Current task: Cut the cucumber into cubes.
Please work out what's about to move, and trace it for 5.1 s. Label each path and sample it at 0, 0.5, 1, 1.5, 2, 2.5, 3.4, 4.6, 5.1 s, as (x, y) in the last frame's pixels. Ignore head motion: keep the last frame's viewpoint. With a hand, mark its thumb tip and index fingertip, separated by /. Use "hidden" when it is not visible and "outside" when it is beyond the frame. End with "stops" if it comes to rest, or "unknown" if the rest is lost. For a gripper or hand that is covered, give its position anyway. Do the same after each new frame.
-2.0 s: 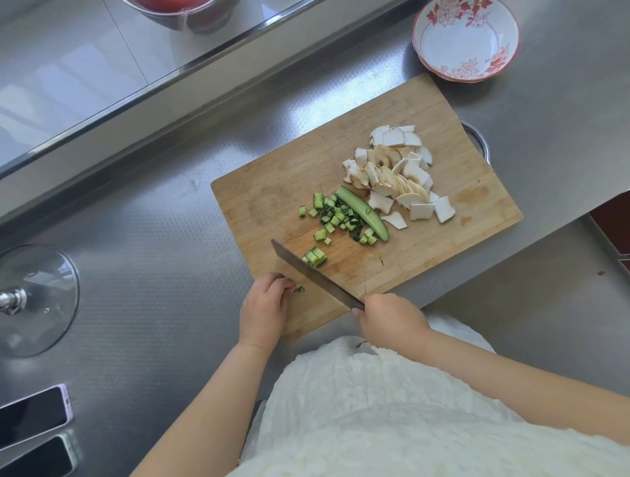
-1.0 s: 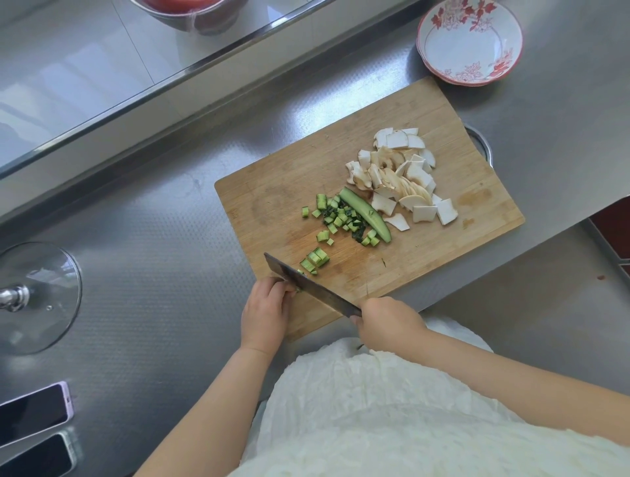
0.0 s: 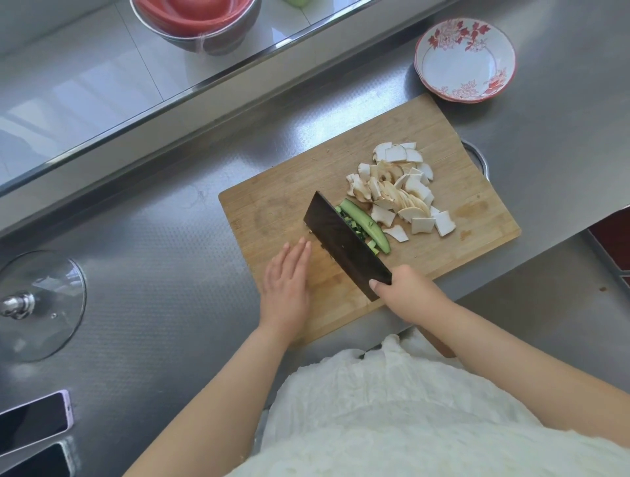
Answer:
cleaver with wooden handle: (352, 251) (381, 245) (404, 249) (410, 245) (459, 173) (445, 184) (433, 185) (358, 245) (355, 243)
long cucumber piece: (366, 224) (366, 224) (366, 224) (366, 224) (374, 228) (384, 232) (388, 229) (302, 246) (334, 265)
pile of diced cucumber: (356, 231) (348, 234) (374, 204) (471, 176) (471, 176) (471, 176) (471, 176) (344, 212) (344, 220)
left hand: (296, 281)/(304, 242) (289, 210)/(297, 202) (344, 233)/(359, 234) (329, 189)/(335, 182) (369, 217)/(341, 193) (367, 213)/(360, 205) (373, 216)/(370, 216) (278, 234)/(274, 224) (336, 266)/(331, 269)
right hand: (371, 279)/(383, 289) (416, 258)/(413, 257) (425, 254)/(415, 233) (448, 250)/(438, 235) (484, 210)/(500, 228) (470, 217)/(478, 234) (460, 216)/(463, 231) (384, 259)/(387, 266) (386, 259)/(394, 272)

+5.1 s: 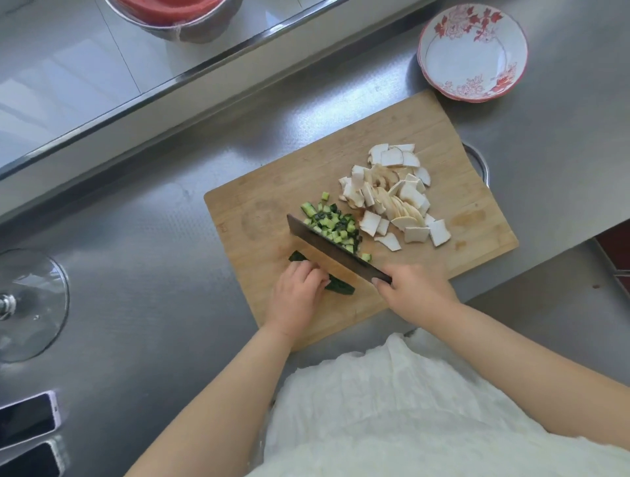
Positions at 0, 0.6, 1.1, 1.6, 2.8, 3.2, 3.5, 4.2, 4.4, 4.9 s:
cleaver with wooden handle: (345, 256) (329, 279) (326, 277) (324, 275) (322, 279) (321, 277) (315, 273) (327, 285) (324, 283) (329, 272)
left hand: (324, 276)/(320, 279) (321, 279)/(316, 277) (321, 278)/(316, 277) (320, 278)/(316, 278) (319, 279)/(313, 279) (318, 279)/(316, 279) (316, 280)/(316, 280) (327, 215)/(317, 228) (351, 260)/(314, 268) (381, 181)/(364, 206)
right hand: (376, 273)/(384, 288) (367, 298)/(363, 300) (380, 304)/(369, 303) (387, 304)/(373, 308) (376, 305)/(367, 306) (371, 301)/(367, 307) (376, 301)/(368, 308) (374, 305)/(363, 301) (370, 306)/(362, 304) (354, 286)/(362, 298)

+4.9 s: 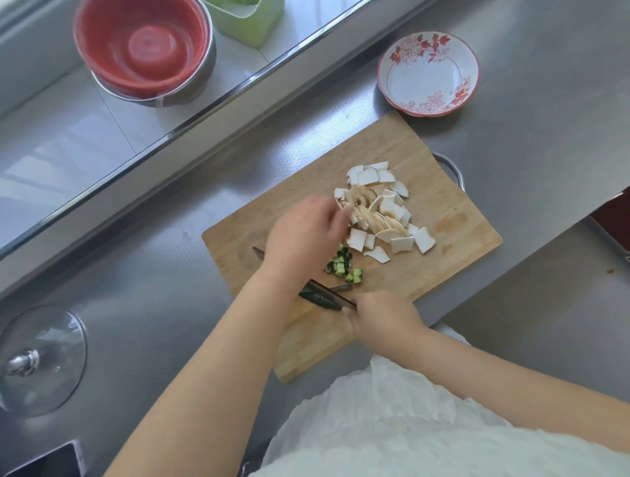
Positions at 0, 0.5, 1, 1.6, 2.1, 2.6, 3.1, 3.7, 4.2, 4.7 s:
cleaver with wooden handle: (321, 290) (342, 252) (344, 261) (337, 282) (325, 294) (333, 283) (319, 300) (319, 305) (322, 294) (316, 309)
long cucumber piece: (318, 295) (313, 295) (300, 294) (300, 294) (299, 289) (298, 293) (297, 293) (294, 298) (292, 301) (291, 304)
left hand: (350, 202)/(339, 226) (318, 279)/(293, 311) (300, 307)/(288, 293) (303, 304)/(293, 289) (301, 297)/(298, 292) (300, 298)/(297, 294) (299, 302)/(296, 302) (296, 305)/(293, 307) (296, 310)/(294, 308) (293, 315)/(291, 312)
right hand: (345, 301)/(356, 312) (366, 287)/(376, 301) (370, 290)/(382, 308) (371, 302)/(385, 317) (375, 304)/(375, 312) (363, 302)/(377, 312) (383, 319)/(380, 327) (374, 322)/(372, 330) (356, 316)/(366, 328) (366, 331)/(368, 336)

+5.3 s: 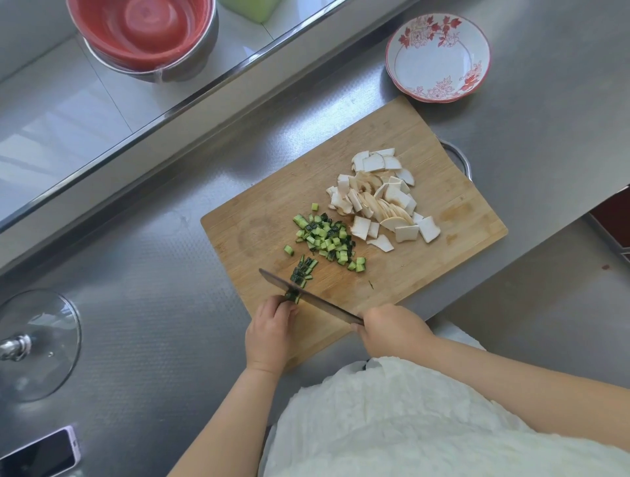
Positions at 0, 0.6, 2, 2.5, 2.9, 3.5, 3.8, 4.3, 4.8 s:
cleaver with wooden handle: (318, 301) (317, 300) (309, 318) (310, 316) (305, 324) (305, 328) (304, 328) (312, 322) (323, 289)
long cucumber piece: (292, 295) (291, 302) (287, 310) (286, 318) (281, 319) (286, 314) (287, 314) (298, 282) (306, 263)
left hand: (293, 307)/(289, 307) (290, 318)/(291, 312) (285, 330)/(286, 322) (279, 326)/(281, 328) (285, 328)/(284, 329) (285, 333)/(282, 333) (285, 333)/(283, 333) (254, 319)/(261, 322) (250, 305)/(255, 301)
right hand: (356, 319)/(367, 328) (353, 324)/(365, 333) (352, 338)/(361, 347) (343, 336)/(362, 345) (356, 341)/(359, 346) (345, 342)/(359, 348) (352, 344)/(357, 350) (346, 340)/(358, 348) (354, 309)/(374, 323)

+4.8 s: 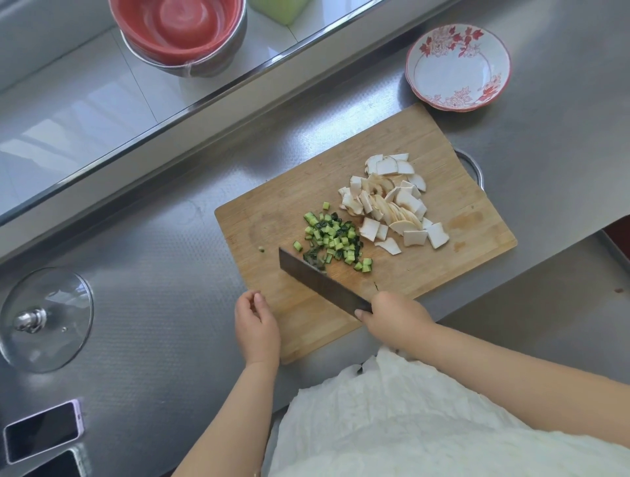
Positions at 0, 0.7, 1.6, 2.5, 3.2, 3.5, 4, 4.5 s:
cleaver with wooden handle: (329, 286) (356, 268) (392, 212) (417, 204) (431, 233) (434, 250) (429, 257) (411, 220)
pile of diced cucumber: (334, 239) (337, 231) (360, 241) (348, 239) (349, 242) (347, 243) (345, 245) (346, 252)
pile of white mushroom slices: (392, 202) (392, 202) (392, 202) (392, 202) (392, 202) (392, 198) (390, 200) (386, 188)
left hand: (257, 296)/(262, 293) (263, 259)/(255, 241) (347, 226)/(339, 197) (353, 230)/(335, 214) (356, 223)/(344, 210) (355, 217)/(346, 211) (342, 223)/(340, 219) (340, 215)/(337, 213)
right hand: (358, 308)/(377, 323) (385, 288)/(402, 297) (413, 225)/(429, 248) (436, 238)/(451, 253) (464, 258)/(497, 266) (472, 267)/(501, 273) (466, 270)/(491, 278) (445, 223)/(466, 231)

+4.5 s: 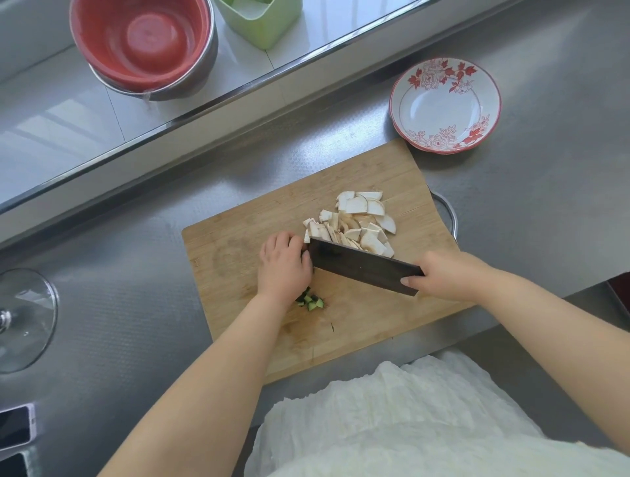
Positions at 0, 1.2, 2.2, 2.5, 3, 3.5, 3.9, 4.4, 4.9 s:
cleaver with wooden handle: (370, 269) (379, 254) (358, 223) (353, 232) (367, 231) (390, 255) (345, 266) (379, 244) (423, 274)
pile of diced cucumber: (305, 290) (292, 280) (299, 282) (299, 279) (299, 279) (298, 280) (294, 276) (274, 264) (281, 268)
pile of white mushroom slices: (353, 227) (357, 211) (369, 209) (370, 210) (376, 205) (367, 208) (363, 218) stops
left hand: (303, 251)/(301, 248) (317, 232)/(311, 224) (291, 243)/(294, 242) (285, 216)/(286, 199) (308, 195)/(309, 184) (285, 213)/(289, 206) (276, 243)/(276, 229) (317, 279)/(324, 264) (359, 277)/(363, 261)
right hand: (403, 277)/(423, 288) (407, 276)/(427, 292) (370, 252)/(380, 263) (368, 260)/(378, 279) (384, 264)/(392, 278) (421, 279)/(435, 290) (366, 295)/(374, 308) (392, 284)/(396, 302) (423, 320)/(423, 346)

